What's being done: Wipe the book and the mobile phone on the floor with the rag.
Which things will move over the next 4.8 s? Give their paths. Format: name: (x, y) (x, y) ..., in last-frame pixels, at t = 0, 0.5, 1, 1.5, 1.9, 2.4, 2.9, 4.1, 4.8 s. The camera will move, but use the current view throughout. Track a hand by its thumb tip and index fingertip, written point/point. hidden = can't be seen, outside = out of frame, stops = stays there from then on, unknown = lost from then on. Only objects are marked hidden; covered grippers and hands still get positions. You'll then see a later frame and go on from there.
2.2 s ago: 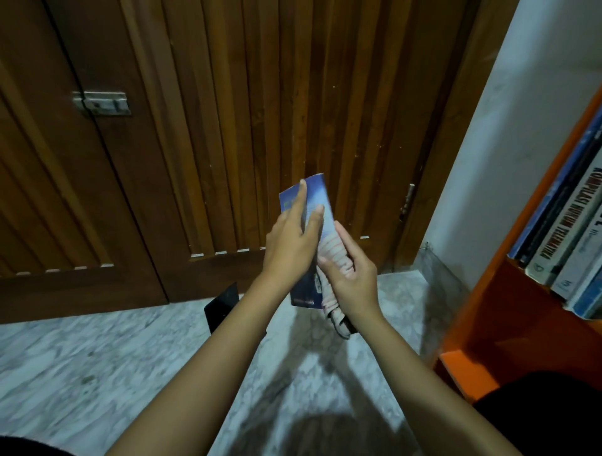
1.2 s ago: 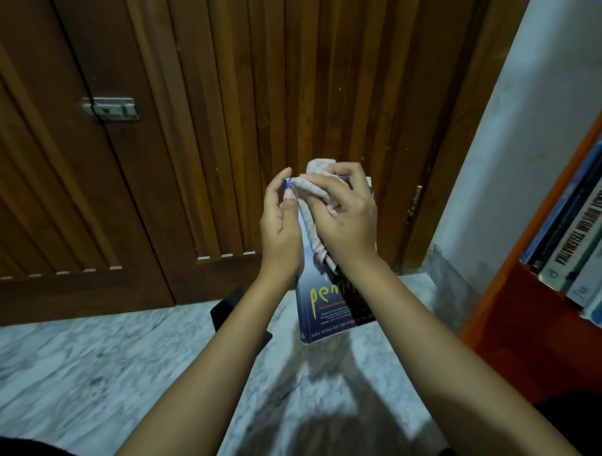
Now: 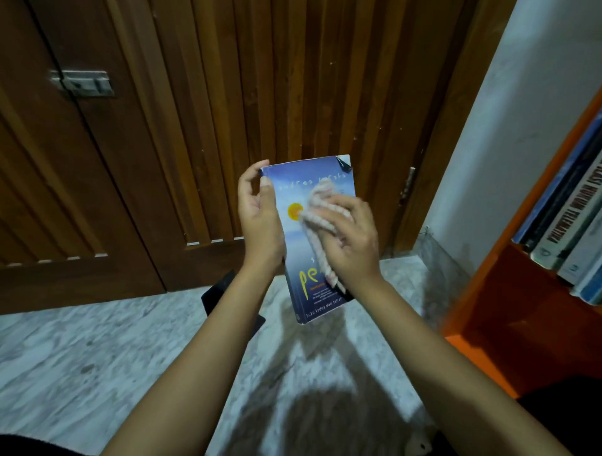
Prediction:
blue paperback book: (312, 237) (313, 234) (293, 236) (435, 216) outside outside outside outside outside
white and pink rag: (320, 224) (308, 263) (314, 299) (457, 257) outside outside outside outside outside
left hand: (265, 181)/(267, 168) (259, 194)/(262, 183) (235, 207)/(235, 195) (358, 133)/(365, 124) outside outside outside outside (533, 136)/(549, 89)
right hand: (314, 218)/(311, 204) (305, 256)/(296, 241) (310, 297)/(306, 281) (478, 213)/(481, 197) outside outside outside outside outside

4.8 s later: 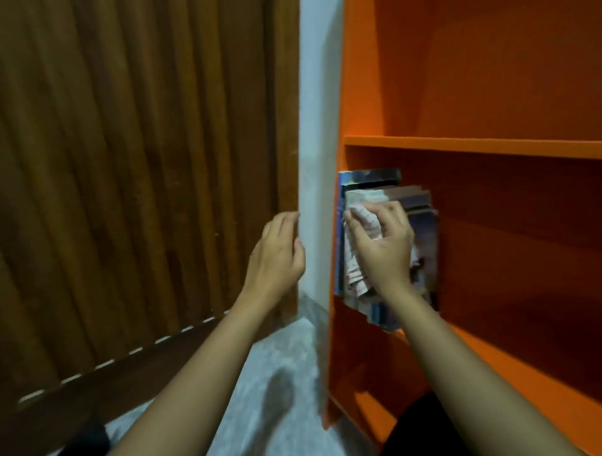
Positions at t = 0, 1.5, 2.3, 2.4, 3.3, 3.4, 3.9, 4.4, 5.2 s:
white and pink rag: (362, 249) (180, 445) (199, 405) (202, 403) (152, 416) (143, 428) (163, 400) (151, 405) (158, 415)
black L-shaped metal bookend: (89, 442) (118, 446) (109, 376) (114, 374) (84, 365) (88, 363) (98, 362) (106, 359) (116, 380)
left hand: (300, 235)/(300, 209) (82, 436)/(95, 402) (97, 324)/(61, 299) (98, 331)/(62, 306) (64, 342)/(34, 310) (65, 342)/(36, 311) (77, 344)/(42, 316) (83, 343)/(51, 317) (94, 351)/(73, 323)
right hand: (350, 214)/(355, 211) (176, 421)/(180, 418) (181, 383)/(184, 380) (185, 379)/(189, 378) (119, 406)/(113, 395) (102, 422)/(98, 414) (143, 370)/(137, 365) (133, 380)/(122, 375) (146, 387)/(128, 395)

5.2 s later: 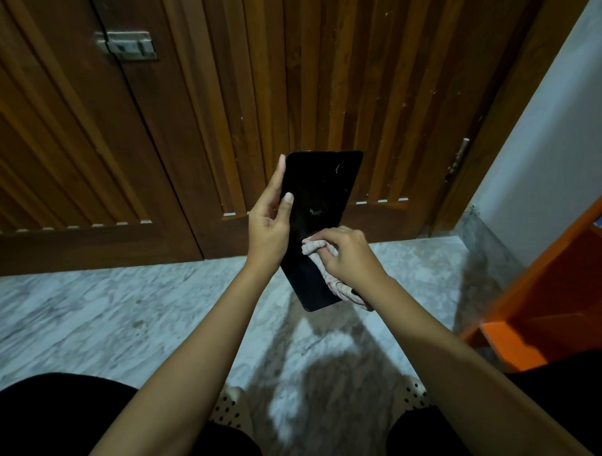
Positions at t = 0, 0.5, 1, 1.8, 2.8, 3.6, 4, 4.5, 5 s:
white and pink rag: (329, 272) (359, 271) (348, 258) (368, 258) (379, 222) (354, 200) (323, 197) (302, 206) (315, 235)
black L-shaped metal bookend: (315, 228) (306, 236) (294, 214) (315, 224) (391, 208) (389, 199) (368, 201) (357, 205) (349, 198)
left hand: (292, 194)/(279, 160) (284, 203)/(274, 169) (259, 194)/(236, 165) (279, 206)/(268, 176) (323, 213)/(305, 183) (310, 184)/(297, 152) (300, 176)/(296, 146) (275, 174)/(281, 154) (268, 182)/(267, 164)
right hand: (321, 244)/(307, 244) (356, 242)/(343, 240) (361, 228)/(356, 219) (379, 230)/(371, 224) (394, 193)/(400, 192) (364, 180)/(378, 152) (321, 183)/(337, 148) (284, 209)/(283, 172) (314, 247)/(298, 231)

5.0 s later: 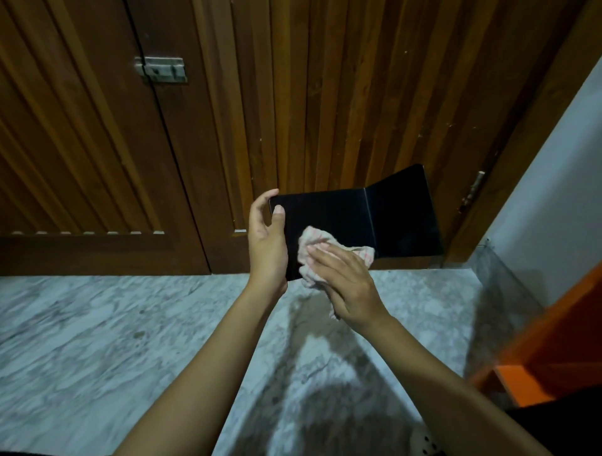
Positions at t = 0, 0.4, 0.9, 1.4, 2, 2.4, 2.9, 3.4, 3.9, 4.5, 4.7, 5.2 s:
white and pink rag: (325, 259) (353, 248) (359, 265) (347, 275) (353, 253) (320, 250) (318, 270) (348, 293) (381, 252) (333, 215) (345, 217) (361, 235)
black L-shaped metal bookend: (362, 224) (318, 235) (315, 240) (316, 266) (362, 247) (356, 249) (344, 250) (321, 281) (328, 261) (333, 262) (327, 250) (330, 242)
left hand: (283, 202)/(282, 185) (266, 213)/(265, 196) (267, 214)/(266, 195) (281, 236)/(282, 219) (302, 219)/(302, 200) (298, 222)/(298, 204) (277, 232)/(279, 218) (291, 247)/(295, 225) (298, 246)/(296, 220) (311, 234)/(307, 208) (300, 230)/(297, 205) (317, 227)/(313, 201)
right hand: (323, 271)/(308, 253) (368, 235)/(363, 221) (357, 270)/(345, 256) (350, 250)/(344, 242) (365, 229)/(369, 215) (317, 237)/(313, 212) (305, 288)/(304, 258) (355, 249)/(359, 229) (415, 230)/(422, 212) (316, 212)/(316, 188) (331, 225)/(325, 203) (350, 221)/(356, 200)

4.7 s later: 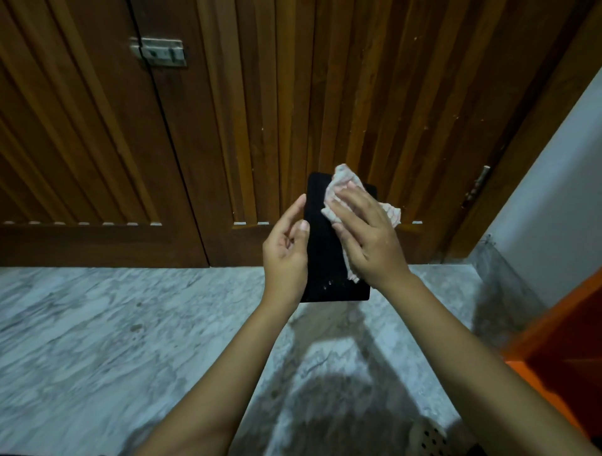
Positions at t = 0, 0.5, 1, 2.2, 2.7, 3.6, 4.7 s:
white and pink rag: (353, 209) (370, 229) (338, 232) (352, 280) (349, 278) (378, 258) (346, 264)
black L-shaped metal bookend: (334, 243) (337, 235) (326, 227) (322, 212) (320, 225) (346, 238) (323, 254)
left hand: (305, 222)/(303, 196) (324, 219)/(320, 192) (303, 222)/(300, 195) (289, 202)/(284, 185) (288, 205)/(283, 186) (330, 242)/(314, 201) (324, 256)/(327, 220)
right hand: (338, 217)/(331, 195) (357, 213)/(364, 192) (319, 248)/(308, 225) (360, 262)/(371, 238) (354, 254)/(360, 235) (387, 243)/(394, 221) (340, 254)/(325, 243)

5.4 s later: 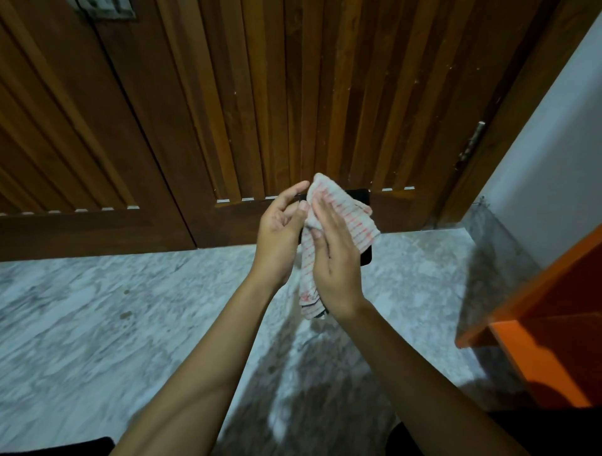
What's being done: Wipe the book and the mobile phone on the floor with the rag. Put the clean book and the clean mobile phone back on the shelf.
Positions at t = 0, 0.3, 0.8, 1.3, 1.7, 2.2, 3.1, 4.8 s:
white and pink rag: (334, 235) (336, 236) (344, 248) (327, 253) (326, 287) (323, 330) (337, 416) hidden
black L-shaped metal bookend: (337, 226) (325, 223) (322, 218) (302, 221) (297, 260) (300, 282) (453, 181) outside
left hand: (308, 204)/(310, 183) (289, 204)/(293, 187) (296, 205)/(297, 186) (269, 205)/(270, 189) (268, 238)/(272, 227) (276, 264)/(281, 255) (442, 296)/(487, 260) outside
right hand: (312, 227)/(315, 197) (316, 250)/(304, 223) (334, 232)/(339, 206) (323, 251)/(319, 224) (346, 261)/(343, 251) (335, 300)/(334, 293) (502, 170)/(498, 143) outside

